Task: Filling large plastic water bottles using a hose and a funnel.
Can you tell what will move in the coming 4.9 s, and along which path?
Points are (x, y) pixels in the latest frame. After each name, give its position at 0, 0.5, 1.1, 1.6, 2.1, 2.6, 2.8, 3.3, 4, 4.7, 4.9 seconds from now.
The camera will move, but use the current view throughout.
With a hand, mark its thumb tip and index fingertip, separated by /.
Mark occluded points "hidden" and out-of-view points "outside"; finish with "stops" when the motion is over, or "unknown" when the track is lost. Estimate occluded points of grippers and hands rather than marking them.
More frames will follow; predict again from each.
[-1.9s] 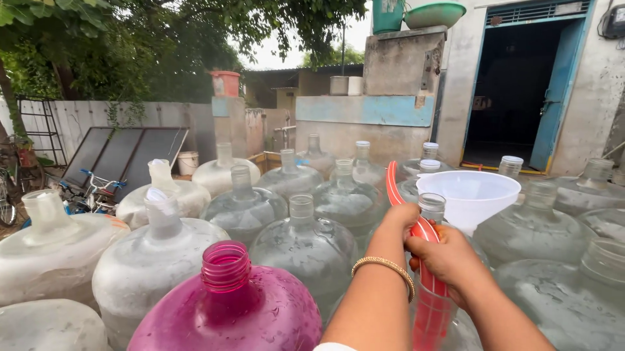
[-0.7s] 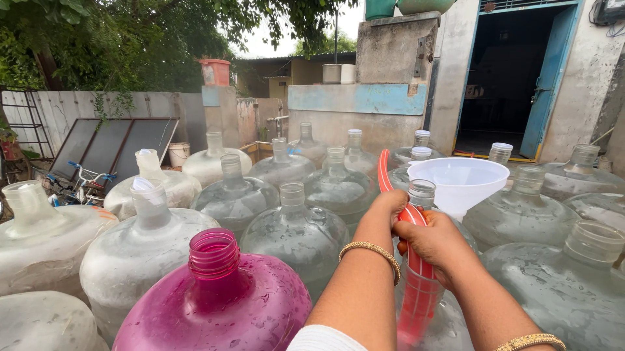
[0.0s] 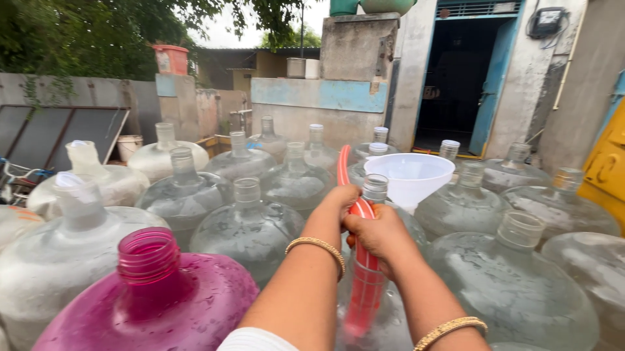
red hose with white stripes: (360, 210) (361, 210) (361, 208) (363, 208) (362, 208) (370, 199) (370, 201) (357, 204) (376, 162) (384, 159) (377, 151)
left hand: (362, 191)/(371, 199) (359, 192)/(369, 200) (360, 190)/(368, 198) (360, 190)/(370, 200) (361, 190)/(371, 199) (371, 164)/(366, 183) (363, 167)/(366, 173) (344, 172)/(348, 175) (386, 106)/(384, 113) (400, 99)/(401, 107) (388, 91)/(391, 100)
right hand: (343, 217)/(345, 219) (343, 219)/(344, 220) (344, 218)/(344, 219) (343, 217)/(342, 219) (343, 218)/(344, 219) (356, 214)/(367, 202) (355, 214)/(369, 197) (344, 218)/(359, 202) (354, 203)/(388, 172) (347, 205)/(353, 201) (347, 192)/(355, 192)

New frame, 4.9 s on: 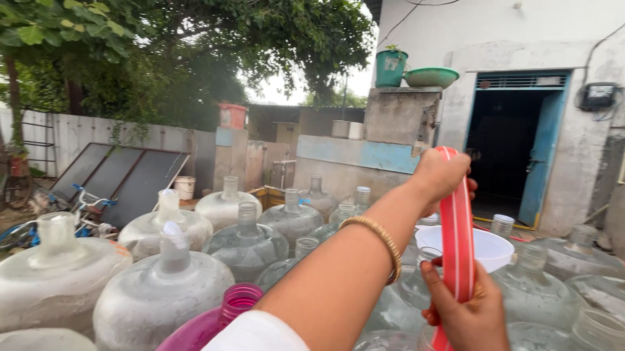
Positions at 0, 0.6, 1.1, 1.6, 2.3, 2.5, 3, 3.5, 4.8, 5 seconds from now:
red hose with white stripes: (457, 224) (465, 216) (489, 208) (494, 203) (551, 186) outside outside outside outside outside
left hand: (469, 163)/(471, 171) (449, 135)/(446, 136) (460, 104)/(458, 107) (459, 109)/(458, 114) (485, 98)/(491, 99) (586, 96)/(583, 104) (606, 178)/(589, 181) (503, 244)/(496, 243) (487, 277)/(482, 279) (506, 281)/(492, 276)
right hand: (425, 267)/(434, 267) (452, 280)/(449, 279) (463, 314)/(460, 308) (462, 294)/(465, 312) (523, 296)/(526, 310) outside outside outside outside outside

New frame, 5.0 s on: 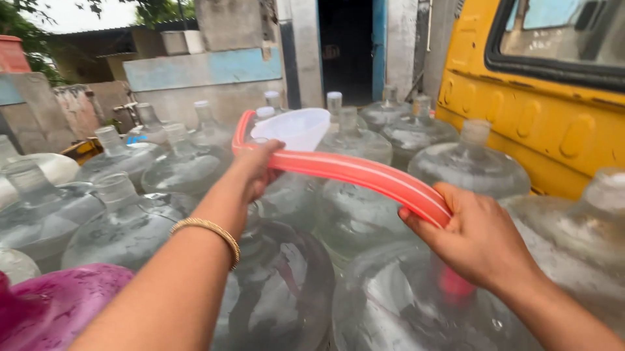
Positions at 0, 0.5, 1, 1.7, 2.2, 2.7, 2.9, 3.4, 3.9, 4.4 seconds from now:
red hose with white stripes: (359, 173) (338, 157) (337, 164) (348, 176) (357, 166) (358, 163) (360, 165) (366, 166) stops
left hand: (280, 140)/(276, 141) (264, 128)/(262, 131) (258, 116)/(263, 121) (264, 122)/(265, 126) (275, 116)/(275, 121) (276, 114)/(275, 119) (279, 114)/(277, 121) (285, 115)/(283, 120) stops
right hand: (397, 212)/(432, 223) (383, 210)/(410, 213) (379, 217)/(401, 211) (395, 223)/(413, 229) (401, 216)/(420, 226) (403, 216)/(428, 231) (407, 216)/(435, 235) (409, 219)/(440, 238) (410, 216)/(444, 235) (408, 216)/(441, 232)

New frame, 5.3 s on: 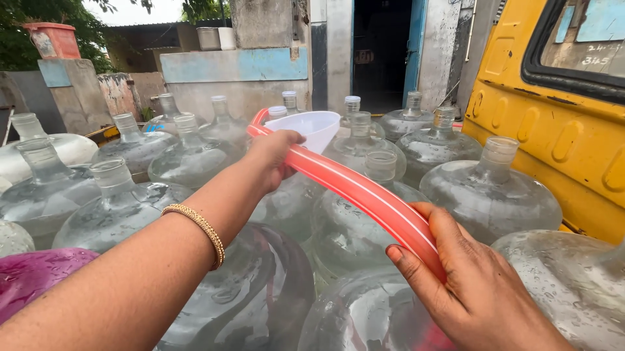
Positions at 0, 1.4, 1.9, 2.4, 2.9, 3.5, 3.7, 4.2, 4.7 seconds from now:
red hose with white stripes: (361, 193) (354, 199) (356, 199) (358, 198) (351, 203) (349, 203) (352, 200) (356, 195) (355, 186)
left hand: (302, 137)/(298, 137) (298, 150)/(300, 152) (302, 152)/(303, 147) (303, 151)/(302, 145) (300, 154)/(301, 147) (306, 153)/(306, 152) (304, 152)/(306, 156) (303, 149)/(300, 148) (302, 142)/(298, 143)
right hand: (399, 256)/(418, 214) (399, 252)/(401, 195) (396, 251)/(398, 194) (394, 247)/(396, 191) (394, 252)/(396, 195) (388, 253)/(397, 198) (394, 251)/(400, 195) (394, 243)/(397, 189) (393, 233)/(396, 180)

